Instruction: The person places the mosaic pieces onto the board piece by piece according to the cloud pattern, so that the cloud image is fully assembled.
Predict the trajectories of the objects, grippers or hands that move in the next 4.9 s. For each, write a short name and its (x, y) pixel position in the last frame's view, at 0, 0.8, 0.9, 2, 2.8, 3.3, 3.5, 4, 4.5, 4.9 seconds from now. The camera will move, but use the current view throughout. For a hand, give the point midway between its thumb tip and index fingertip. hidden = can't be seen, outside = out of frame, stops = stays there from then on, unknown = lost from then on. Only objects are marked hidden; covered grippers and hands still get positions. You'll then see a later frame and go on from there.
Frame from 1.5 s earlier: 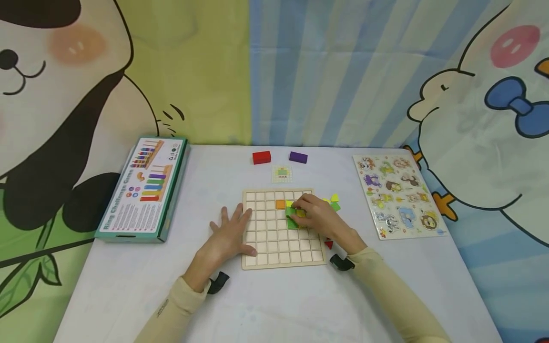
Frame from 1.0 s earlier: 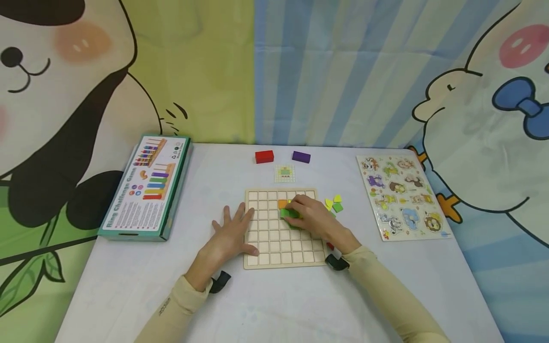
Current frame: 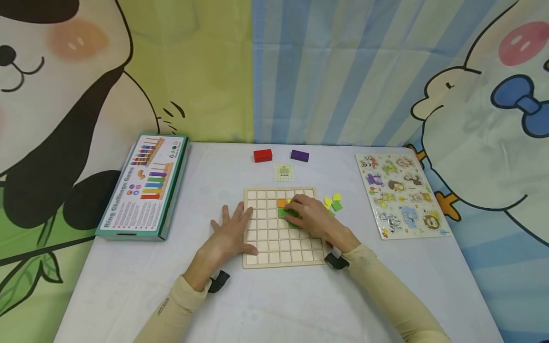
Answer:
green square tile: (336, 205) (336, 205) (336, 205) (337, 205) (297, 214) (285, 221) stops
right hand: (284, 216) (330, 209) (332, 209) (338, 209) (298, 216) (284, 224) (282, 225) (283, 225) (298, 217) (321, 205)

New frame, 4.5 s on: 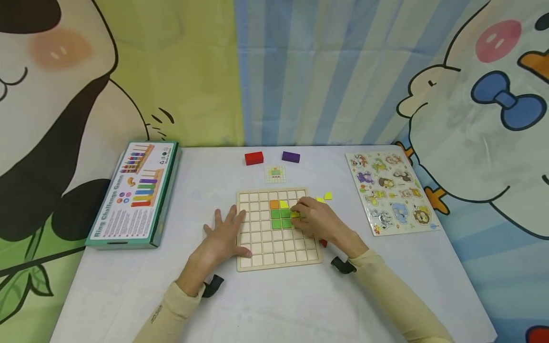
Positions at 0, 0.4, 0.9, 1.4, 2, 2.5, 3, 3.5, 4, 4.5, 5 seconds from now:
yellow quarter-circle tile: (328, 195) (328, 196) (328, 196) (327, 196) (326, 195) (308, 194) (281, 198) (267, 203) stops
right hand: (290, 217) (312, 204) (326, 197) (327, 199) (325, 198) (306, 197) (280, 201) (265, 206) (263, 208) (263, 209) (272, 206)

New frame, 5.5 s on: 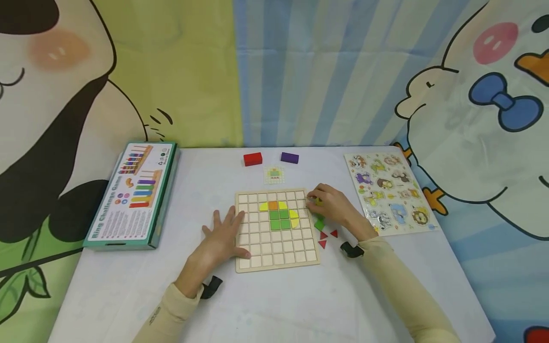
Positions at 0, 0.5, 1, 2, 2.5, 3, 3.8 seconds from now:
green square tile: (320, 217) (321, 215) (324, 212) (300, 206) (269, 214) (265, 215) (264, 216)
right hand: (305, 203) (318, 212) (321, 215) (295, 208) (265, 215) (260, 217) (275, 216)

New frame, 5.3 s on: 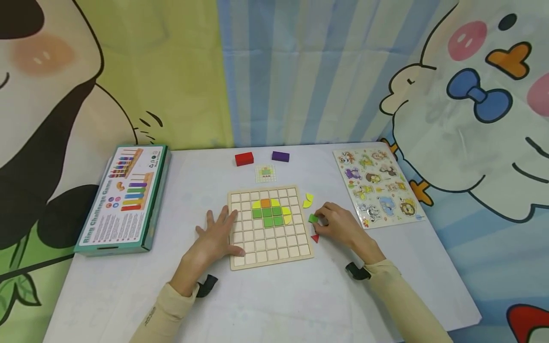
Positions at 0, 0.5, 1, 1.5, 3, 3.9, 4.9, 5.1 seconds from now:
green square tile: (313, 219) (300, 215) (268, 220) (258, 222) stops
yellow quarter-circle tile: (309, 197) (309, 197) (309, 197) (309, 197) (310, 198) (313, 198) (284, 200) (263, 205)
right hand: (313, 221) (300, 219) (266, 222) (257, 224) (304, 201) (314, 200) (278, 204) (263, 208)

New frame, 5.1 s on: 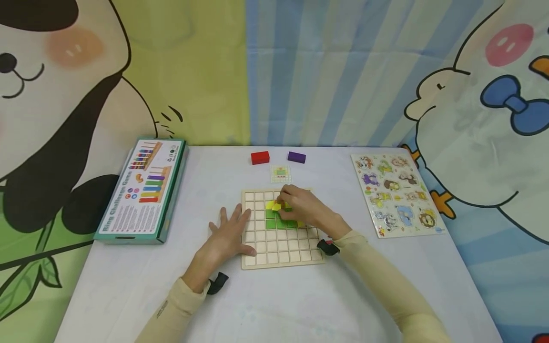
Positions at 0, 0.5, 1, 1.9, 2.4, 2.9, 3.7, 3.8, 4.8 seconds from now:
yellow quarter-circle tile: (276, 207) (260, 213) stops
right hand: (277, 209) (260, 214) (259, 216) (267, 214) (304, 207) (318, 210) (326, 213) (325, 213) (313, 211)

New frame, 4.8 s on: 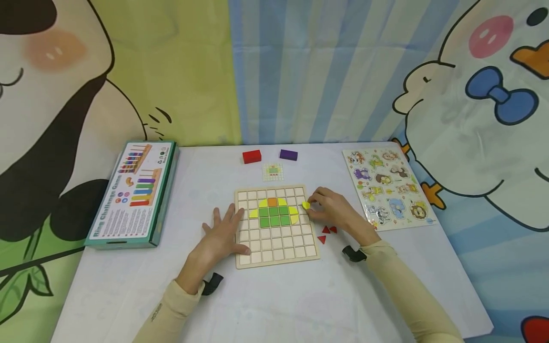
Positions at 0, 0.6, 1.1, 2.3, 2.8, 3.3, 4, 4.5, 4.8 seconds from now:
yellow quarter-circle tile: (306, 205) (263, 215) (254, 222) stops
red triangle tile: (333, 229) (333, 229) (333, 229) hidden (334, 228) (334, 228) (334, 225) (309, 219) (288, 220)
right hand: (306, 208) (264, 217) (254, 225) (301, 221) (326, 230) (333, 232) (332, 229) (307, 222) (284, 225)

